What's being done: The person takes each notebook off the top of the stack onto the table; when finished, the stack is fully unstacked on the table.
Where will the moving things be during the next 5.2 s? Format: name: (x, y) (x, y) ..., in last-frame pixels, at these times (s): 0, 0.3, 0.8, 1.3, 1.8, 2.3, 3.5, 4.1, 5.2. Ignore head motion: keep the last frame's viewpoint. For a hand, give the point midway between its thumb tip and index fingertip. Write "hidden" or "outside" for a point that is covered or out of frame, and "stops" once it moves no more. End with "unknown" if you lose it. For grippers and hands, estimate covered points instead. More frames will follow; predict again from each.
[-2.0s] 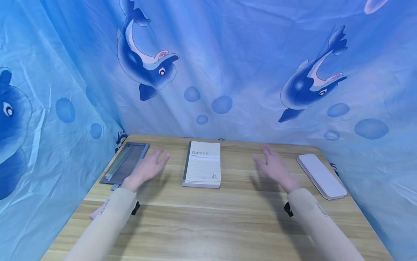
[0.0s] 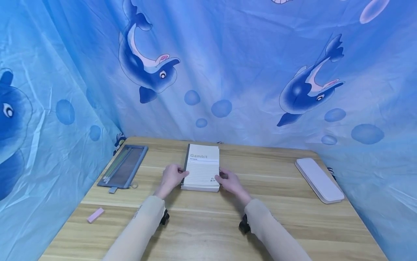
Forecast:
cream Gambit notebook with dark spine: (201, 165) (200, 164) (195, 164) (186, 164) (174, 162) (167, 161) (165, 167) stops
left hand: (182, 174) (179, 175) (172, 174) (165, 174) (153, 171) (144, 170) (141, 176) (141, 176) (144, 169)

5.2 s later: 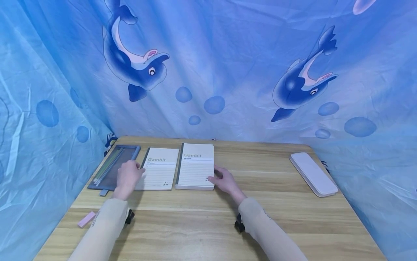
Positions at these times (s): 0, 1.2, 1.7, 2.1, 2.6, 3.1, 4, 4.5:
cream Gambit notebook with dark spine: (195, 165) (195, 165) (195, 165) (195, 165) (195, 165) (198, 165) (208, 165) (217, 166)
left hand: (136, 170) (174, 175) stops
right hand: (207, 173) (207, 173) (207, 173) (207, 172) (207, 173) (209, 173) (220, 174) (229, 175)

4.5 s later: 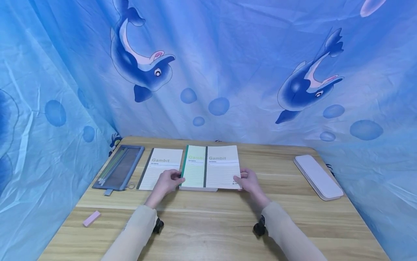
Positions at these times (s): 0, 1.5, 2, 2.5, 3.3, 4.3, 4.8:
cream Gambit notebook with dark spine: (222, 167) (236, 170) stops
right hand: (233, 176) (249, 181) (250, 182) (251, 178) (228, 172) (209, 180) (209, 180)

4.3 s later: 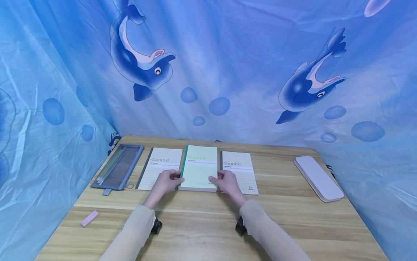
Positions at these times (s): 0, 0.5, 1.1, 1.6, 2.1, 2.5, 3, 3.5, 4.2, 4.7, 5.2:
light green Gambit notebook: (199, 167) (199, 166) (202, 167) (205, 168) (212, 168) (218, 167) (228, 167) (240, 167) (259, 167) (272, 171) (276, 173)
right hand: (209, 180) (209, 181) (211, 179) (217, 177) (223, 177) (229, 177) (240, 176) (253, 176) (274, 175) (288, 179) (294, 182)

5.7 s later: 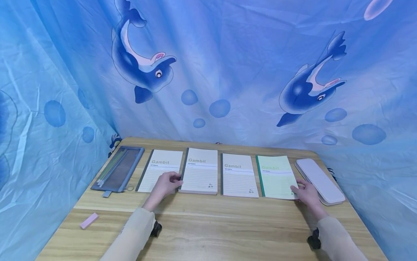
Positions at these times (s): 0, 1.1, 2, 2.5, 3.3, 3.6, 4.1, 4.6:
right hand: (294, 186) (294, 189) (266, 174) (239, 173) (214, 177) (211, 178) stops

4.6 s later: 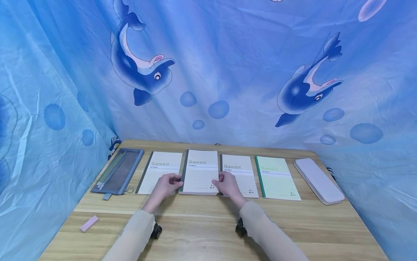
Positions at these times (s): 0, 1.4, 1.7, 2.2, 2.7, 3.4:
cream Gambit notebook with dark spine: (200, 171) (219, 173) (227, 174) (240, 178) (254, 187) (274, 202)
right hand: (211, 182) (231, 179) (240, 180) (254, 186) (269, 196) (291, 212)

